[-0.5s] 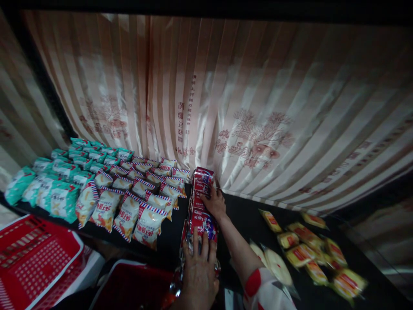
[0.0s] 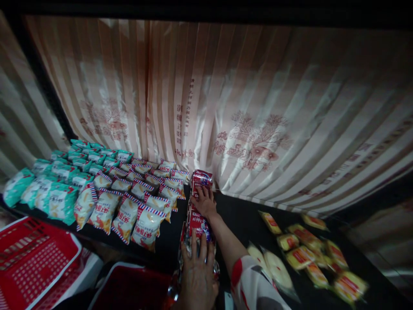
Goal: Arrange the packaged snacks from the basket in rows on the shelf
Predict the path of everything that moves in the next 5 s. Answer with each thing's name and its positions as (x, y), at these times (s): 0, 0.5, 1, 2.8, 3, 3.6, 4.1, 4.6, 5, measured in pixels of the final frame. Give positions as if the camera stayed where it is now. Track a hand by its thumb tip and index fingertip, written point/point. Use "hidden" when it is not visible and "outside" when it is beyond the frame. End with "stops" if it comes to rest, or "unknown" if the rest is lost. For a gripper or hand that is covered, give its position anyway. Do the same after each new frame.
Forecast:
strip of red and silver snack packets: (198, 224) (197, 225) (197, 224) (187, 219) (187, 220) (186, 218) stops
left hand: (221, 276)/(213, 242) (222, 289)/(217, 249) (209, 293)/(214, 272) (186, 283)/(194, 266) (188, 283)/(194, 264) (186, 281)/(192, 262) (188, 274)/(192, 261) (188, 269)/(192, 260) (184, 279)/(193, 262)
right hand: (191, 197)/(197, 187) (190, 198)/(196, 188) (190, 198)/(196, 187) (182, 192)/(188, 184) (184, 189)/(189, 183) (185, 196)/(187, 192) (190, 186)/(190, 180) unknown

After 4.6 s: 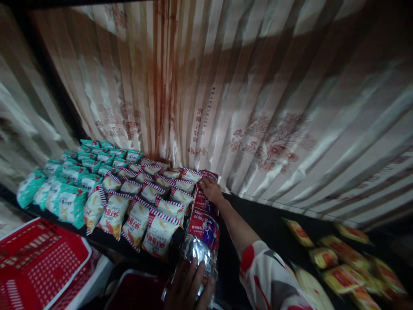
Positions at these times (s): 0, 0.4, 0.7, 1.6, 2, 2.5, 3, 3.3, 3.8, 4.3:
strip of red and silver snack packets: (203, 226) (202, 223) (201, 227) (197, 229) (194, 211) stops
left hand: (208, 289)/(212, 279) (205, 302)/(215, 283) outside/(210, 300) (119, 250)/(117, 229) (132, 240)/(128, 220) (129, 235)/(123, 217) (121, 221)/(110, 206) (125, 221)/(113, 207) (127, 222)/(113, 208) (130, 222)/(118, 206)

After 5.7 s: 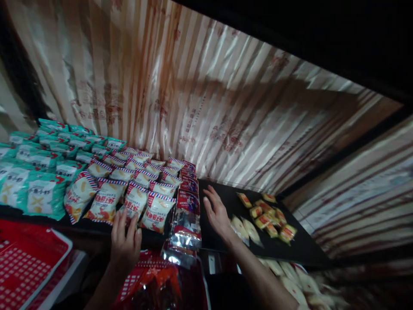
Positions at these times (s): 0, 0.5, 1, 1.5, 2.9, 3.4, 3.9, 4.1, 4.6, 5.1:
round white cake in clear wrapper: (239, 228) (239, 228) (239, 229) (239, 229) (226, 205) (208, 187) (201, 179) stops
left hand: (139, 228)/(138, 214) (168, 303)/(181, 283) outside outside (226, 206)/(222, 204) (215, 195)/(212, 188) (209, 187)/(205, 183) (209, 186)/(205, 182) (209, 187)/(206, 184) (236, 225)/(236, 221)
right hand: (205, 198)/(201, 191) (222, 248)/(216, 238) (245, 244)/(242, 230) (252, 240)/(245, 235) (238, 205)/(234, 203) (214, 187)/(212, 186) (207, 180)/(205, 179) (207, 180)/(206, 179) (210, 182)/(208, 180) (231, 202)/(225, 200)

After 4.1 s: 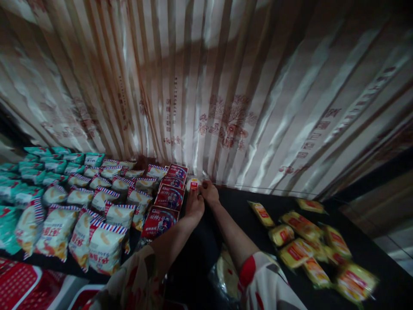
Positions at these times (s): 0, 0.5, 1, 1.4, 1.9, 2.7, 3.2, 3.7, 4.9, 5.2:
round white cake in clear wrapper: (227, 273) (227, 273) (232, 279) (226, 288) (223, 291) (216, 252) (219, 238) (206, 212) (195, 193) (194, 195)
left hand: (200, 196)/(197, 189) (199, 197)/(199, 192) (230, 265)/(234, 255) outside/(236, 284) outside/(224, 297) (204, 253)/(204, 253) (207, 240)/(209, 242) unknown
right hand: (201, 187)/(201, 184) (204, 189)/(202, 187) (227, 222)/(221, 216) (239, 271)/(230, 261) (238, 309)/(218, 289) (232, 263)/(230, 247) (229, 248)/(235, 231) (212, 217)/(212, 214) (200, 200)/(204, 196) (221, 220)/(218, 214)

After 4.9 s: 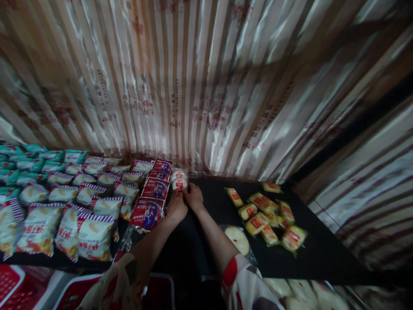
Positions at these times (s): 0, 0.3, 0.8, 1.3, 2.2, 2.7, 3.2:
round white cake in clear wrapper: (236, 241) (236, 241) (232, 256) (227, 263) (188, 210) (181, 196) (180, 191)
left hand: (181, 202)/(183, 190) (187, 212)/(191, 203) (228, 276)/(233, 249) (214, 269)/(222, 263) (184, 218)/(177, 202) (179, 207)/(179, 195) (180, 208)/(180, 196)
right hand: (184, 189)/(188, 186) (201, 204)/(199, 199) (234, 274)/(229, 248) (233, 277)/(226, 259) (194, 208)/(193, 207) (186, 194)/(185, 195) (186, 191)/(187, 187)

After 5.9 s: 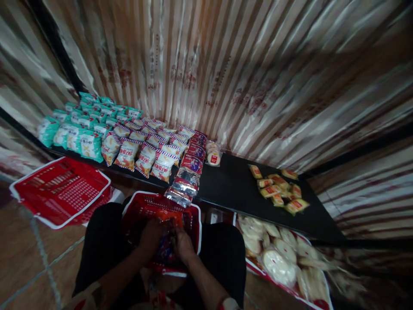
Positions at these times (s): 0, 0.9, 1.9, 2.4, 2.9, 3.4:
single red snack packet: hidden (196, 210) (207, 171) (206, 152) (204, 141) (202, 138)
right hand: (174, 240)/(171, 231) (199, 225)/(195, 222) (211, 171)/(211, 172) (209, 152)/(209, 153) (207, 145)/(209, 142) (205, 143)/(204, 142)

